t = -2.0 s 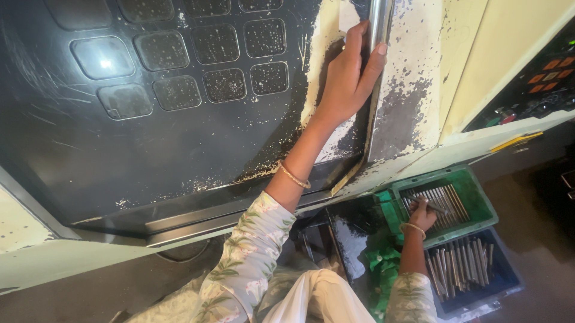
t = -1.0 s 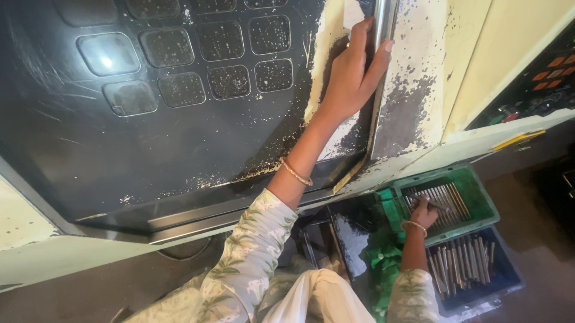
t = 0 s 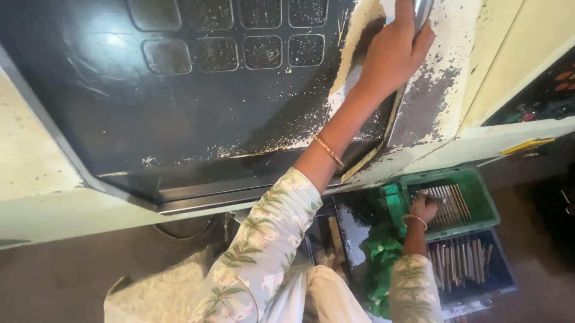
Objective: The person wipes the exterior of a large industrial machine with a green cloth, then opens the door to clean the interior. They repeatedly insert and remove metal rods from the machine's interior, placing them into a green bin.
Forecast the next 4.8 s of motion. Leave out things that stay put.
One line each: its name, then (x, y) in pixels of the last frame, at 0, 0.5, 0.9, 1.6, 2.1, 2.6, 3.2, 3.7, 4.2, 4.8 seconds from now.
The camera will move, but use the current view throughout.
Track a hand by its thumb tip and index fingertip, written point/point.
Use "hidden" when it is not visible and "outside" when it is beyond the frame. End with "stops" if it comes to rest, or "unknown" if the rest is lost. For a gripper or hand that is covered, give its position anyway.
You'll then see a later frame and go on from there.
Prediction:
dark sliding machine door: (229, 94) (198, 99) (116, 104) (80, 90) (74, 57) (73, 37) (75, 39) (77, 44) (69, 40) (74, 51)
metal rod: (433, 199) (423, 204) (416, 220) (274, 193) (199, 94) (188, 26) (198, 11) outside outside outside
metal rod: hidden hidden hidden hidden hidden outside outside (240, 4) outside (230, 0)
left hand: (429, 26)/outside (376, 32)/outside (227, 40)/(203, 10) outside outside outside outside outside outside outside
right hand: (425, 185)/(421, 189) (417, 190)/(414, 192) (411, 204)/(409, 205) (261, 195)/(263, 185) (199, 88)/(221, 53) outside/(198, 0) outside outside outside outside

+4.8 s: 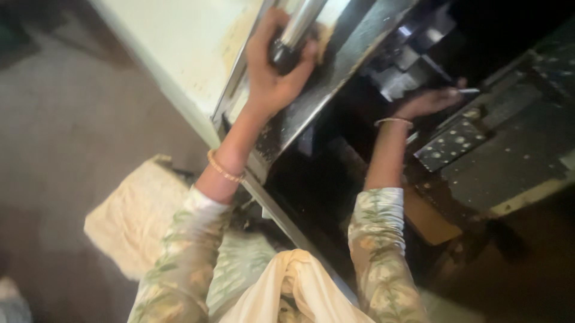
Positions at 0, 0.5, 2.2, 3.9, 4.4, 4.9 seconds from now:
dark sliding machine door: (323, 63) (320, 74) (356, 61) (358, 139) (384, 175) (383, 187)
metal rod: (438, 69) (433, 57) hidden hidden hidden hidden
metal rod: (463, 92) (439, 72) hidden outside outside outside
left hand: (313, 47)/(291, 15) (307, 38)/(298, 28) (309, 65)/(291, 17) (546, 228)/(565, 184) outside outside
right hand: (456, 86)/(464, 79) (432, 80)/(449, 74) (389, 134)/(396, 130) outside outside outside

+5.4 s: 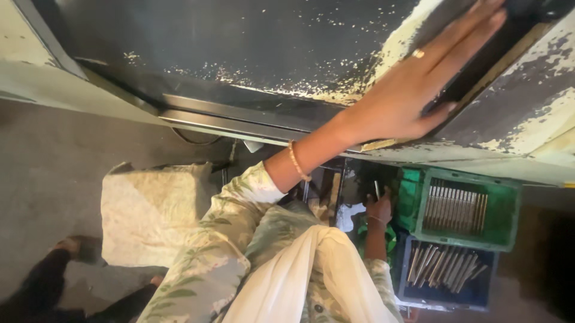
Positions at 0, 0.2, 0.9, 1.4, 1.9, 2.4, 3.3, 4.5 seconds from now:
metal rod: (377, 191) (376, 186) (342, 189) (342, 192) (340, 191) (349, 201) (368, 218) (509, 208)
small metal measuring gauge: hidden hidden (328, 176) (329, 180) (330, 184) (335, 185) (357, 209) (341, 195)
left hand: (437, 103)/(470, 43) (364, 157)/(372, 152) (325, 160)/(326, 166) (334, 158)/(335, 171) (339, 161)/(337, 176) (338, 163)/(339, 175) (371, 188)/(364, 200) (338, 178)/(337, 182)
right hand: (368, 193)/(386, 185) (364, 193)/(380, 186) (339, 195)/(338, 190) (344, 196)/(344, 190) (343, 194)/(343, 191) (354, 202)/(347, 200) (374, 220)/(368, 221) (496, 210)/(501, 205)

